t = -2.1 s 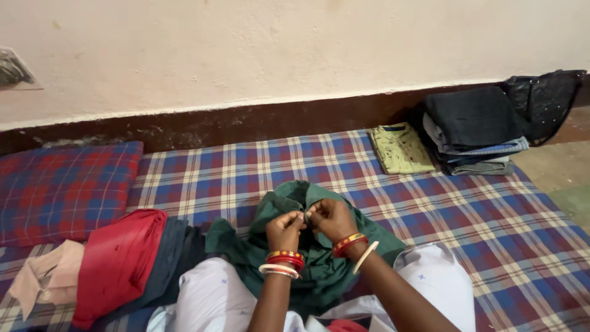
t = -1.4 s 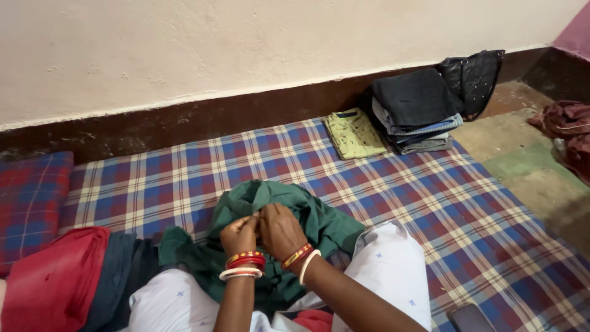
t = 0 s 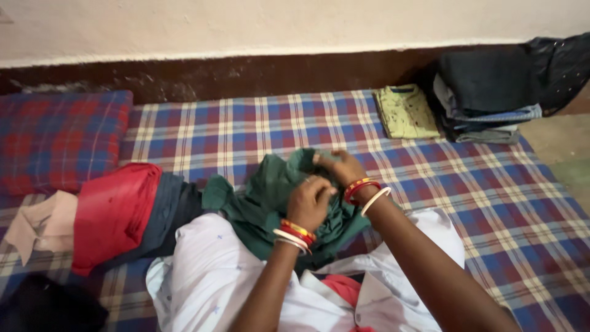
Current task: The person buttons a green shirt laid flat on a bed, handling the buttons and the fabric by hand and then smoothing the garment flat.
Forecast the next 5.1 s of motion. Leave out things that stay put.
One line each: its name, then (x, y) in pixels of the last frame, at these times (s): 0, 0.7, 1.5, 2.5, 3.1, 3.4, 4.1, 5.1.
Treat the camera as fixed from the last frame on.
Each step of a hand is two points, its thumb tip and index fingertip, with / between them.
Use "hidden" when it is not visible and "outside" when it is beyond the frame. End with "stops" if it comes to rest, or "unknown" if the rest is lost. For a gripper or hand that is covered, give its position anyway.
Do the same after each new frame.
green button-up shirt: (281, 214) (301, 207) (309, 174) (341, 194) (299, 182) (301, 195) (299, 191) (296, 207)
left hand: (333, 188)/(328, 189) (278, 137)/(275, 126) (272, 148)/(258, 141) (235, 141)/(241, 150) (265, 119)/(248, 98) (286, 263)/(290, 250) (286, 253)/(291, 245) (254, 225)/(240, 209)
right hand: (323, 160)/(333, 158) (340, 150)/(325, 115) (391, 47)/(393, 63) (462, 110)/(456, 120) (341, 118)/(346, 107) (334, 249)/(323, 235) (329, 242)/(329, 231) (317, 237)/(316, 232)

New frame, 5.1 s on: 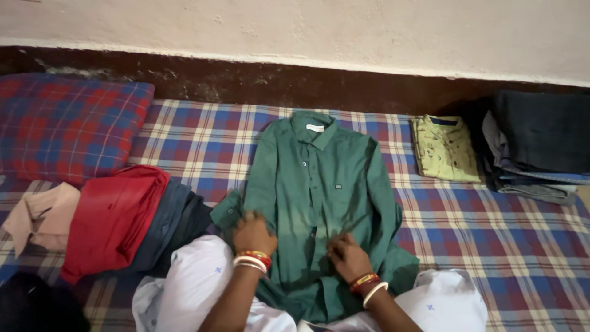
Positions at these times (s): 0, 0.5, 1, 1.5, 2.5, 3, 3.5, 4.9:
green button-up shirt: (313, 219) (319, 214) (318, 219) (319, 216) (311, 195) (314, 187) (317, 180) (315, 180)
left hand: (268, 233)/(257, 214) (307, 269)/(307, 251) (311, 264)/(313, 261) (315, 268)/(313, 251) (307, 177)/(309, 174) (305, 156)/(302, 154) (314, 155)/(313, 155) (312, 154)/(312, 154)
right hand: (332, 254)/(331, 247) (331, 261)/(333, 234) (341, 254)/(335, 245) (331, 261)/(331, 255) (310, 168)/(316, 162) (318, 156)/(319, 156) (322, 158)/(319, 159) (323, 157)/(319, 157)

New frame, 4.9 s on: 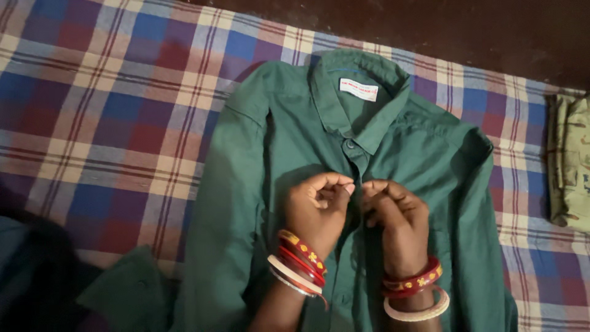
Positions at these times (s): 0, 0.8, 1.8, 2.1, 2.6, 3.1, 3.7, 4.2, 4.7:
green button-up shirt: (350, 244) (327, 268) (330, 269) (320, 261) (346, 297) (347, 315) (346, 329) (342, 307) (325, 309)
left hand: (352, 185)/(352, 184) (330, 178)/(328, 178) (336, 187)/(333, 178) (335, 196)/(324, 172) outside/(322, 320) outside outside outside (301, 318)/(305, 301)
right hand: (375, 193)/(365, 189) (341, 188)/(342, 188) (363, 189)/(356, 188) (354, 215)/(356, 195) outside outside outside outside outside

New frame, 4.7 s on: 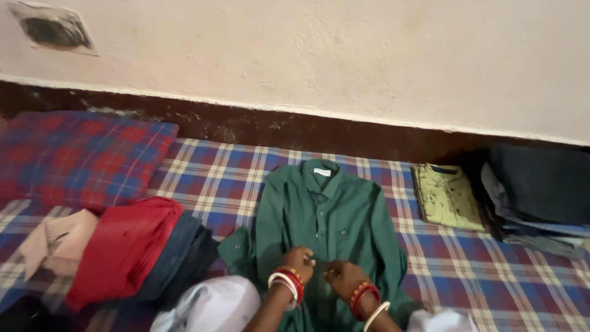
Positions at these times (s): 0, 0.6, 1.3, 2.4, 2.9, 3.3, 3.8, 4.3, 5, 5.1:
green button-up shirt: (321, 254) (313, 241) (311, 236) stops
left hand: (310, 263)/(311, 256) (305, 224)/(306, 221) (309, 221)/(307, 223) (309, 222)/(311, 224) (310, 223)/(308, 224) (311, 222)/(310, 223) (313, 221)/(313, 224) (310, 221)/(311, 224) (302, 211)/(300, 209) (288, 205)/(276, 197)
right hand: (327, 273)/(328, 270) (313, 229)/(320, 223) (320, 223)/(319, 222) (316, 224)/(314, 225) (313, 221)/(315, 221) (317, 221)/(319, 222) (317, 216)/(320, 216) (317, 219)/(318, 219) (333, 212)/(334, 210) (349, 206)/(360, 201)

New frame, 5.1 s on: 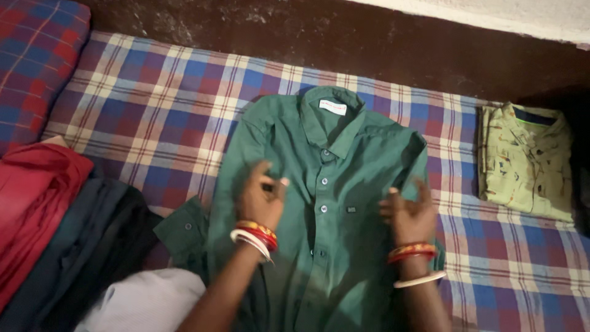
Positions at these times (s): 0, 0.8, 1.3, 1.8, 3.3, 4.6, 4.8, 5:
green button-up shirt: (319, 238) (318, 221) (322, 253) (333, 283) (320, 246) (320, 240) stops
left hand: (287, 184)/(269, 168) (270, 163)/(233, 135) (307, 323)/(303, 284) outside (311, 251)/(311, 242) (315, 237)/(318, 237) (315, 234)/(320, 234) (315, 232)/(317, 233)
right hand: (388, 193)/(407, 182) (388, 186)/(422, 170) (312, 329)/(333, 293) outside (316, 259)/(335, 252) (321, 239)/(326, 242) (324, 240)/(326, 241) (326, 240)/(326, 238)

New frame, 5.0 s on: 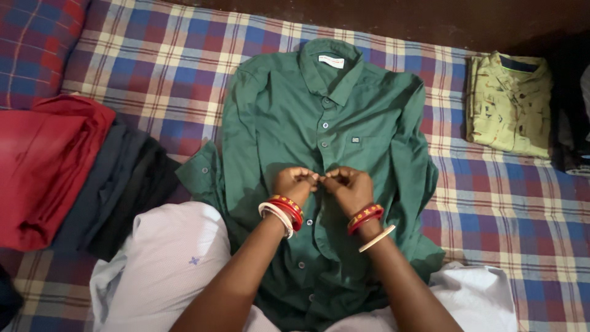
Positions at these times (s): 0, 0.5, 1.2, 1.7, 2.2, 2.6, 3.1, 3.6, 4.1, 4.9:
left hand: (316, 175)/(318, 176) (316, 174)/(317, 177) (316, 175)/(316, 176) (317, 174)/(317, 177) (313, 175)/(313, 176) (316, 174)/(314, 178) (317, 173)/(314, 174) (315, 171)/(311, 171) (278, 164)/(254, 150) (309, 183)/(303, 180)
right hand: (326, 178)/(326, 177) (326, 178)/(329, 179) (329, 179)/(330, 179) (329, 180)/(325, 179) (322, 182)/(321, 182) (321, 181)/(325, 184) (321, 181)/(325, 183) (330, 174)/(328, 177) (377, 168)/(395, 165) (309, 204)/(321, 193)

